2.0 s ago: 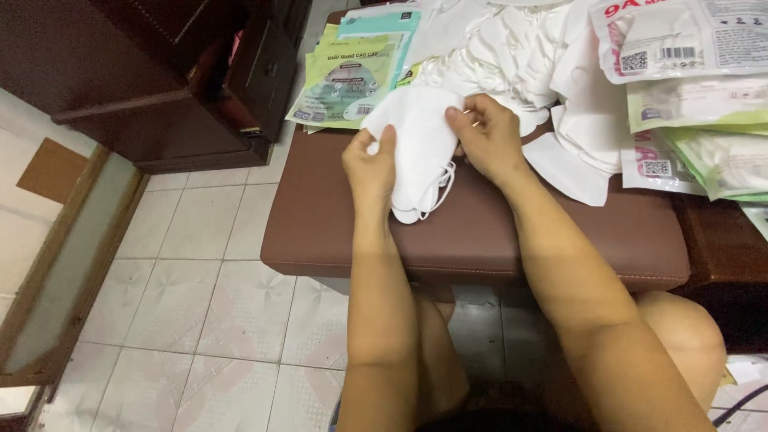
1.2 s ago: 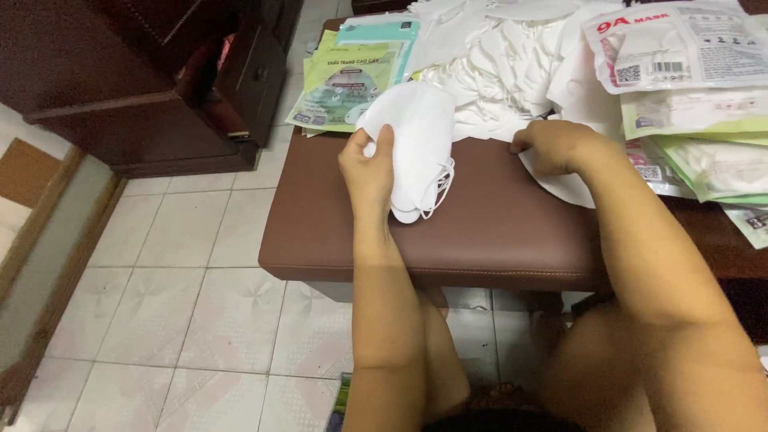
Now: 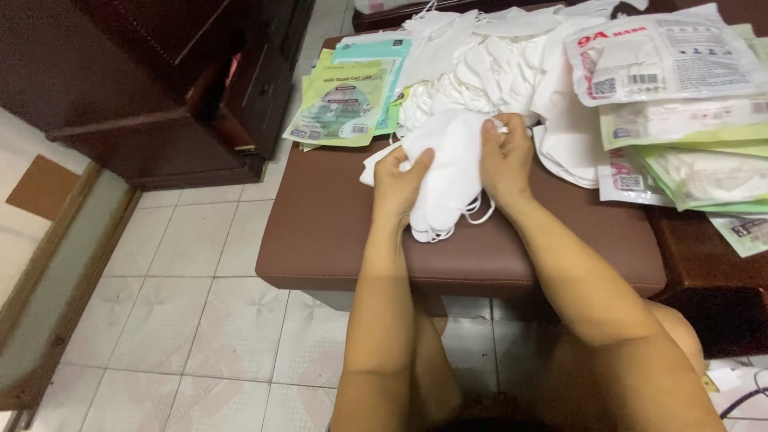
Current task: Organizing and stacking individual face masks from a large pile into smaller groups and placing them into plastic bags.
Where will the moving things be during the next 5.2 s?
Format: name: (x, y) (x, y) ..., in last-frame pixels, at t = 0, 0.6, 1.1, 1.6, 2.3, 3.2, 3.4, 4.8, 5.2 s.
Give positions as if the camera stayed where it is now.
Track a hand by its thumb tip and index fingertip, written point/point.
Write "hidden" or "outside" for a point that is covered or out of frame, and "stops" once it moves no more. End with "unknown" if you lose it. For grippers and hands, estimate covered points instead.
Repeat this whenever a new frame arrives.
thick stack of white masks: (442, 180) (409, 145) (405, 143) (351, 134) (356, 131) (362, 138) (365, 137) (377, 147) (388, 147)
loose bunch of white masks: hidden hidden (488, 124) (470, 126) (462, 95) (451, 168) (452, 178) (459, 181) (459, 181)
white face mask: hidden hidden hidden hidden hidden hidden hidden (459, 154) (469, 102)
left hand: (430, 149)/(424, 149) (380, 139)/(373, 137) (378, 138)/(370, 137) (322, 138)/(319, 139) (325, 142)/(329, 136) (332, 137)/(327, 137) (334, 137)/(329, 137) (350, 144)/(348, 139) (364, 146)/(361, 143)
right hand: (489, 122)/(489, 121) (555, 163)/(557, 145) (519, 160)/(515, 157) (467, 154)/(466, 136) (516, 82)/(516, 86) (445, 169)/(439, 143) (427, 178)/(413, 146) (454, 138)/(453, 129) (495, 71)/(506, 72)

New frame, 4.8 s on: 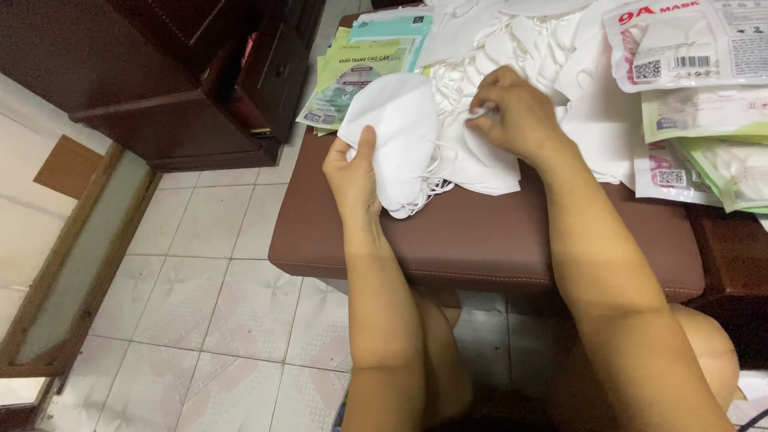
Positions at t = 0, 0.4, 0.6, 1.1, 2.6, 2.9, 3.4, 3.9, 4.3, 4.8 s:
thick stack of white masks: (396, 134) (407, 134) (410, 142) (423, 153) (383, 126) (378, 127) (407, 135) (395, 128) (346, 123) (340, 123)
white face mask: (482, 142) (497, 85) (470, 103) (435, 122) hidden hidden hidden hidden hidden hidden
white face mask: hidden hidden hidden hidden (476, 94) (488, 76) (444, 117) hidden hidden hidden
left hand: (367, 132)/(365, 126) (382, 134)/(379, 129) (387, 134)/(385, 129) (400, 123)/(401, 122) (354, 141)/(313, 111) (352, 143)/(309, 116) (397, 128)/(351, 102) (382, 132)/(378, 113) (328, 131)/(319, 120) (323, 132)/(315, 121)
right hand: (478, 124)/(477, 114) (528, 51)/(541, 52) (499, 69)/(505, 68) (469, 84)/(479, 92) (519, 70)/(522, 65) (534, 66)/(533, 60) (487, 91)/(484, 94) (472, 93)/(476, 87) (450, 137)/(456, 124) (453, 128)/(458, 121)

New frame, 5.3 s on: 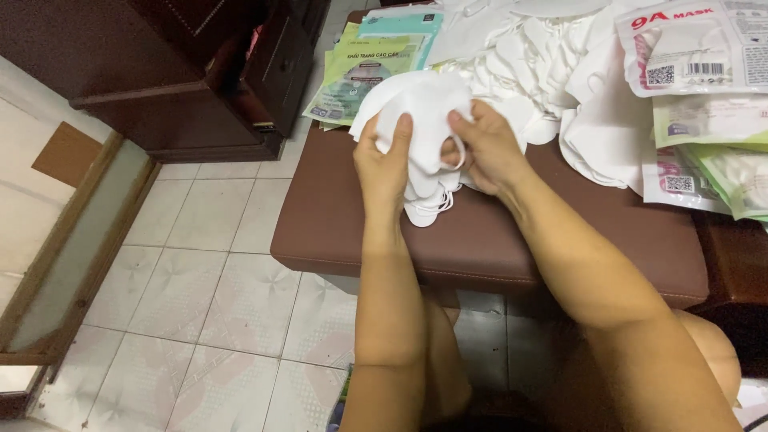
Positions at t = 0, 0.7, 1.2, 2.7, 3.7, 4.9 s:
thick stack of white masks: (402, 126) (381, 129) (402, 135) (405, 143) (399, 140) (386, 125)
white face mask: hidden (449, 150) (447, 119) hidden hidden hidden
white face mask: hidden hidden hidden hidden (482, 108) (393, 109)
left hand: (413, 115)/(397, 108) (364, 143)/(381, 125) (383, 113)/(395, 119) (385, 131)/(387, 137) (373, 128)/(378, 140) (373, 123)/(359, 119)
right hand: (454, 111)/(454, 111) (460, 146)/(465, 138) (490, 89)/(497, 79) (460, 127)/(464, 116) (514, 90)/(511, 68) (464, 145)/(457, 120)

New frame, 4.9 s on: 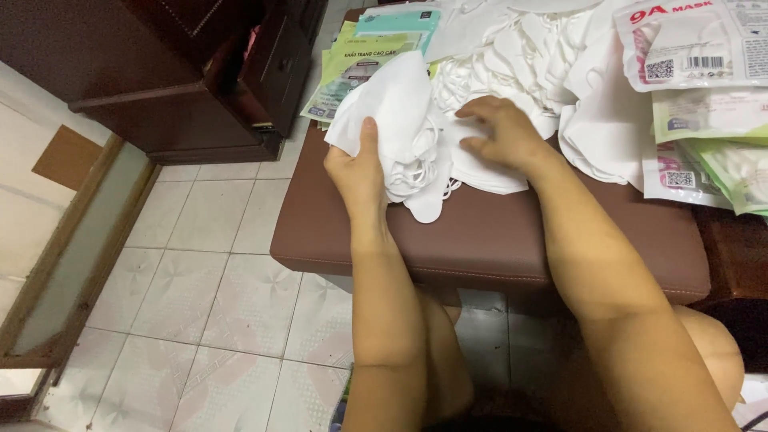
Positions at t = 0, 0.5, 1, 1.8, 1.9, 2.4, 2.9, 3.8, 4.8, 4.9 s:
thick stack of white masks: (386, 122) (391, 123) (389, 121) (413, 133) (417, 131) (414, 121) (391, 116) (419, 121) (376, 108) (388, 111)
white face mask: hidden (483, 162) (485, 100) (429, 121) hidden hidden hidden hidden hidden hidden
white face mask: hidden hidden hidden hidden hidden (489, 165) (502, 118) (432, 109) hidden hidden
left hand: (374, 120)/(360, 116) (381, 119)/(366, 115) (372, 124)/(367, 124) (408, 124)/(389, 120) (404, 124)/(384, 122) (407, 121)/(385, 115) (371, 125)/(368, 122) (421, 123)/(401, 117) (362, 125)/(354, 117) (377, 124)/(371, 118)
right hand: (466, 142)/(458, 117) (469, 140)/(465, 129) (518, 77)/(532, 81) (474, 89)/(482, 91) (489, 102)/(494, 94) (472, 152)/(465, 131) (519, 103)/(524, 86) (471, 91)/(470, 103) (520, 77)/(531, 55) (518, 74)/(524, 60)

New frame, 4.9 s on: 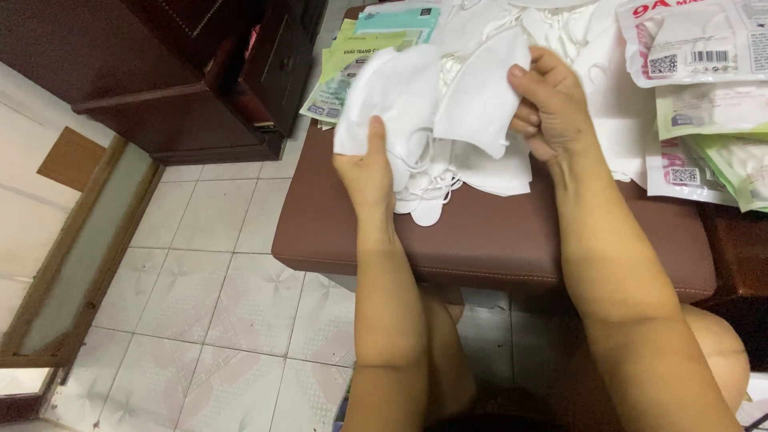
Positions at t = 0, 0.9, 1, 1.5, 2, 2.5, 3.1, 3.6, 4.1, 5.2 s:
thick stack of white masks: (386, 110) (384, 109) (384, 108) (382, 110) (387, 110) (383, 110) (443, 106) (440, 104) (380, 108) (433, 126)
white face mask: hidden hidden hidden (492, 169) (492, 172) (488, 121) (455, 97) (449, 98) hidden hidden
white face mask: hidden hidden hidden hidden hidden hidden hidden hidden (497, 178) (439, 110)
left hand: (376, 124)/(370, 118) (370, 119)/(351, 114) (370, 120)/(352, 116) (372, 116)/(350, 114) (377, 116)/(351, 114) (370, 124)/(362, 113) (435, 121)/(427, 104) (467, 126)/(426, 97) (371, 118)/(355, 116) (428, 123)/(422, 115)
right hand: (516, 73)/(522, 58) (473, 157)/(468, 143) (467, 166)/(457, 146) (470, 154)/(472, 144) (481, 173)/(472, 160) (500, 105)/(485, 75) (494, 81)/(488, 92) (478, 90)/(482, 104) (482, 171)/(471, 151) (472, 97)/(479, 100)

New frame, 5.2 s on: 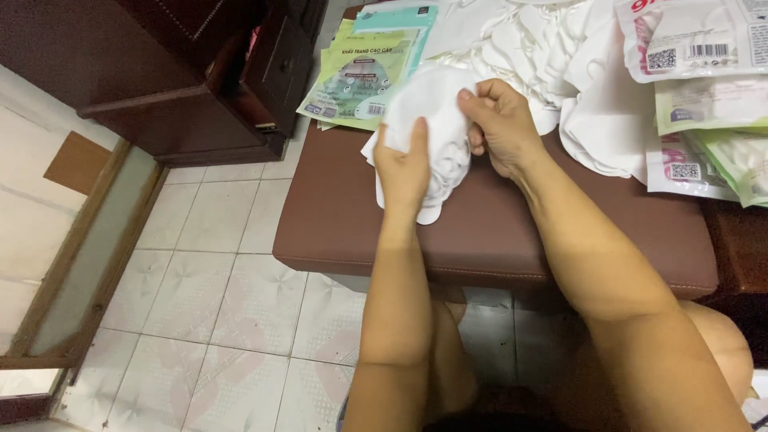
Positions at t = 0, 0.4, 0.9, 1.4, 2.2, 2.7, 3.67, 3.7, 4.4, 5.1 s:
thick stack of white masks: (426, 126) (308, 103) (350, 101) (421, 126) (322, 103) (382, 113) (342, 104) (342, 103) (367, 111) (392, 171)
small stack of white masks: (422, 198) (422, 198) (422, 198) (422, 198) (422, 198) (422, 198) (425, 167) (424, 167) (466, 111) hidden
white face mask: hidden (423, 138) (431, 139) (480, 103) hidden hidden hidden hidden hidden hidden
white face mask: hidden hidden hidden hidden (427, 139) (453, 91) hidden hidden hidden hidden
left hand: (421, 124)/(414, 116) (297, 150)/(303, 134) (328, 128)/(332, 123) (398, 122)/(383, 115) (330, 127)/(328, 121) (349, 127)/(353, 116) (316, 120)/(312, 113) (315, 120)/(311, 113) (341, 127)/(338, 117) (367, 158)/(340, 128)
right hand: (465, 96)/(472, 99) (425, 138)/(446, 102) (448, 120)/(448, 114) (471, 94)/(467, 81) (437, 146)/(457, 105) (466, 99)/(468, 94) (422, 170)/(413, 124) (422, 169)/(412, 125) (473, 120)/(506, 66) (433, 164)/(421, 128)

